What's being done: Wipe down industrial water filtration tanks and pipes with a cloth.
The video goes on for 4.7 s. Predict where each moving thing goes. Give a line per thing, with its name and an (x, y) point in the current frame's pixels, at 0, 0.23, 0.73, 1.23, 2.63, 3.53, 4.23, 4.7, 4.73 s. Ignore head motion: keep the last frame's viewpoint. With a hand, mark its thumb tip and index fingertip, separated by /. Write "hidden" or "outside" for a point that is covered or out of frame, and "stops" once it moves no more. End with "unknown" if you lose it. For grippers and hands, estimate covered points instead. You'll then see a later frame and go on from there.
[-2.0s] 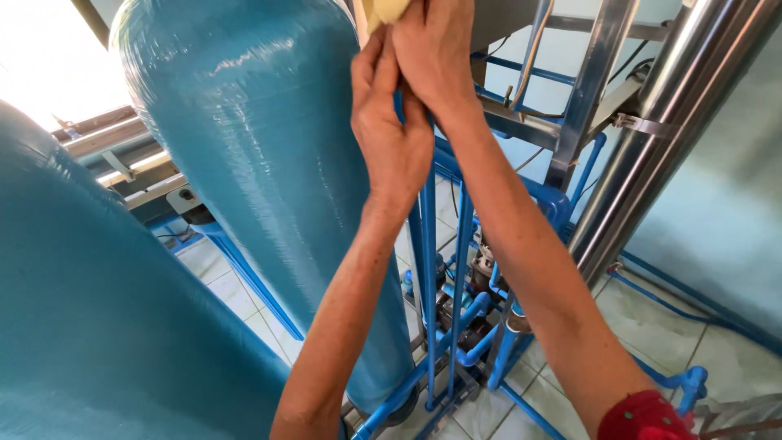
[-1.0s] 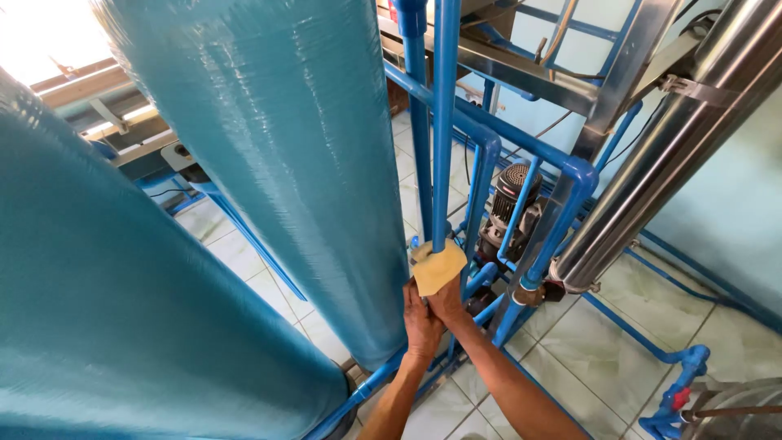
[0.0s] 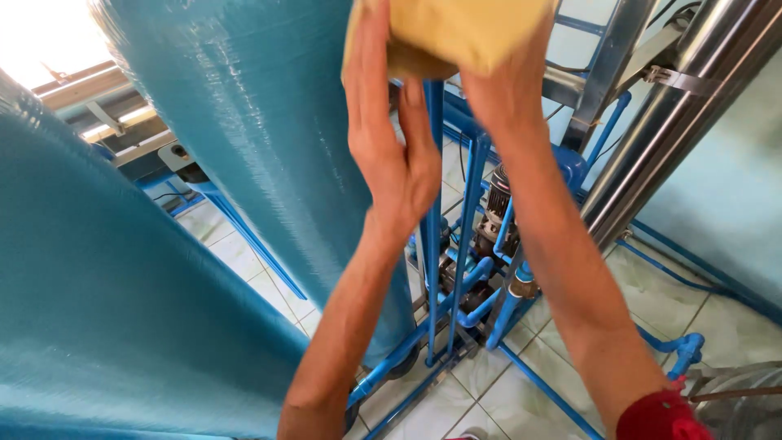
yellow cleaning cloth: (446, 32) (433, 10) (437, 119) (433, 250) (431, 168) (496, 212) (462, 198) (447, 259) (448, 259)
left hand: (405, 77)/(382, 33) outside (425, 167)/(409, 129) (424, 281)/(417, 252) (428, 216)/(425, 190) (468, 257)/(461, 223) (447, 245)/(447, 209) (439, 290)/(435, 262) (439, 291)/(435, 262)
right hand: (456, 31)/(461, 15) (439, 16)/(441, 6) (410, 129)/(416, 104) (415, 252)/(412, 243) (421, 178)/(414, 167) (472, 233)/(478, 219) (449, 211)/(448, 195) (438, 267)/(435, 259) (439, 269)/(436, 259)

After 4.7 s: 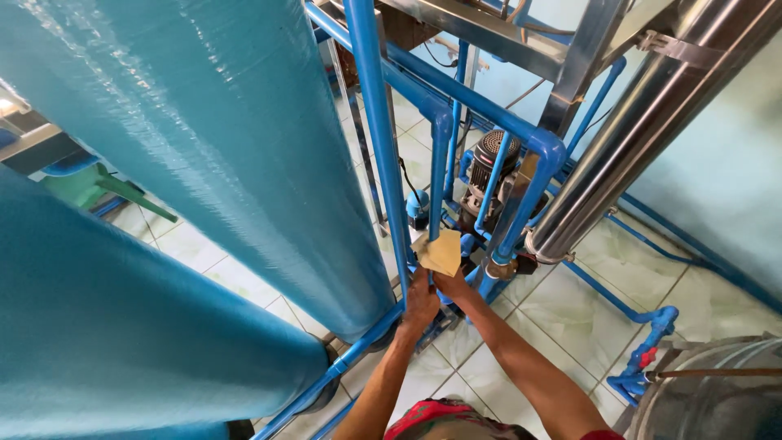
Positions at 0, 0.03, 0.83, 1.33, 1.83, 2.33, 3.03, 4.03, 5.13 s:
yellow cleaning cloth: (440, 253) (441, 253) (441, 201) (442, 239) (442, 169) (435, 236) (436, 131) (426, 293) (432, 329)
left hand: (430, 286)/(427, 256) (430, 287)/(426, 257) (429, 246)/(426, 206) (435, 279)/(424, 240) (439, 225)/(425, 181) (437, 283)/(425, 245) (400, 224)/(375, 177) (417, 320)/(414, 296) (416, 340)/(413, 318)
right hand: (430, 260)/(427, 251) (431, 263)/(428, 252) (428, 214)/(428, 194) (438, 246)/(436, 229) (436, 181)/(432, 167) (431, 250)/(428, 232) (424, 153)/(422, 124) (411, 299)/(408, 289) (428, 344)/(426, 328)

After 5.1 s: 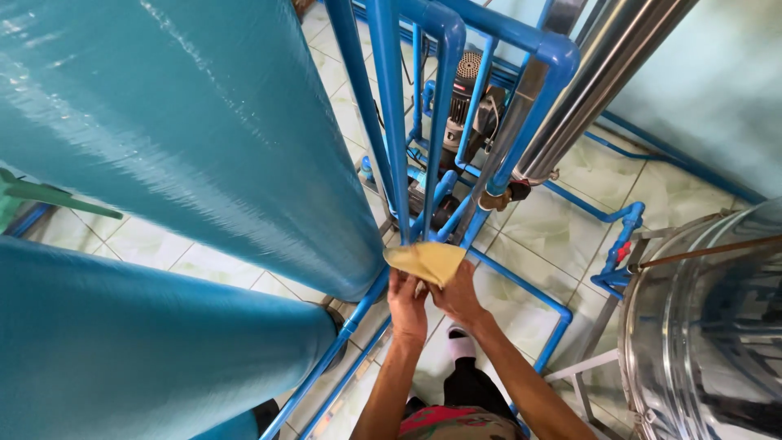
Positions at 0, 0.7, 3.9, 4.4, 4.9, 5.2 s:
yellow cleaning cloth: (426, 262) (408, 250) outside outside outside outside
left hand: (413, 274)/(405, 255) (383, 241)/(394, 227) outside outside outside outside
right hand: (425, 277)/(420, 262) (452, 260)/(448, 256) outside outside unknown

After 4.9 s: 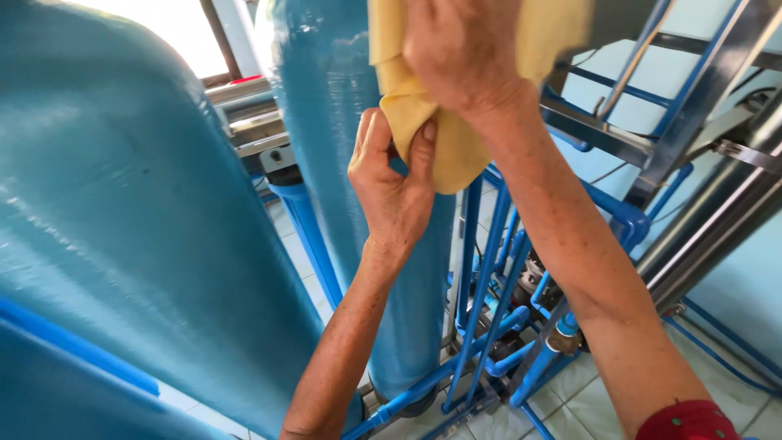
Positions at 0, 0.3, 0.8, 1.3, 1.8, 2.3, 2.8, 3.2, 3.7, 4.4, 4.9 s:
yellow cleaning cloth: (458, 86) (420, 82) (360, 97) (334, 36) outside (41, 224) outside (9, 223) (258, 236) (349, 25) (373, 89)
left hand: (430, 120)/(416, 112) (369, 137)/(357, 121) (336, 135)/(329, 129) (308, 173)/(294, 172) (59, 267)/(36, 253) outside outside (57, 351)/(23, 345) (184, 340)/(169, 335) (296, 17)/outside (371, 134)/(348, 88)

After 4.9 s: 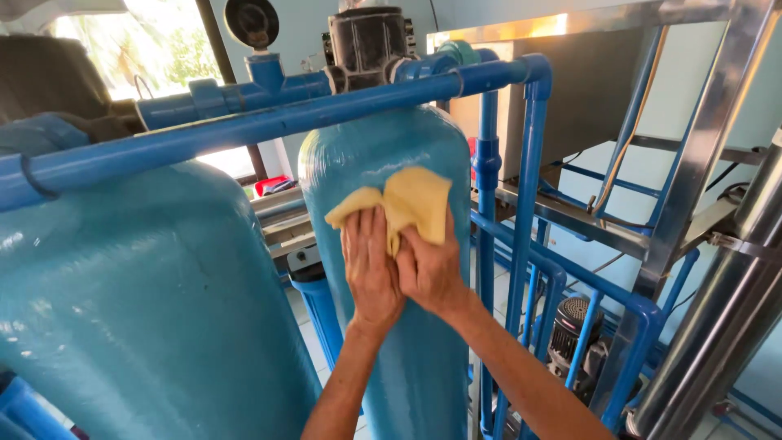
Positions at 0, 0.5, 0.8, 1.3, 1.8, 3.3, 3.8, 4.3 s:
yellow cleaning cloth: (397, 205) (372, 141) (406, 201) (445, 132) (424, 180) (423, 257) (463, 298) (466, 314)
left hand: (396, 240)/(377, 206) (369, 184)/(355, 144) (397, 230)/(378, 196) (444, 144)/(435, 106) (428, 221)/(414, 182) (411, 289)/(376, 268) (455, 329)/(440, 304) (466, 353)/(456, 325)
right hand: (405, 238)/(396, 214) (378, 179)/(370, 151) (408, 226)/(405, 198) (458, 134)/(442, 119) (435, 203)/(431, 175) (415, 280)/(421, 256) (474, 316)/(481, 295) (482, 313)/(485, 296)

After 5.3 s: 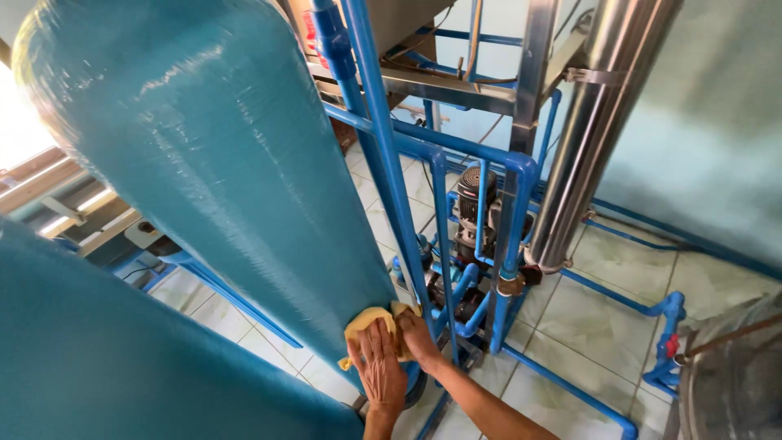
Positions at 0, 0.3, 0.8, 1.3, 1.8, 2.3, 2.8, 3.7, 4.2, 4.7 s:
yellow cleaning cloth: (376, 328) (386, 341) (418, 351) (517, 308) (553, 221) (522, 243) (547, 177) (528, 160) (536, 172) (478, 138)
left hand: (389, 354)/(380, 320) (385, 366)/(361, 338) (399, 383)/(362, 353) (455, 349)/(459, 341) (519, 239)/(512, 228) (510, 260)/(504, 251) (529, 197)/(521, 190) (512, 201)/(509, 187) (514, 204)/(506, 192) (467, 145)/(450, 129)
right hand: (401, 317)/(394, 317) (413, 345)/(399, 319) (442, 363)/(436, 344) (516, 317)/(530, 291) (578, 211)/(594, 189) (523, 250)/(530, 246) (548, 188)/(557, 175) (520, 178)/(529, 163) (550, 168)/(539, 167) (510, 155)/(505, 141)

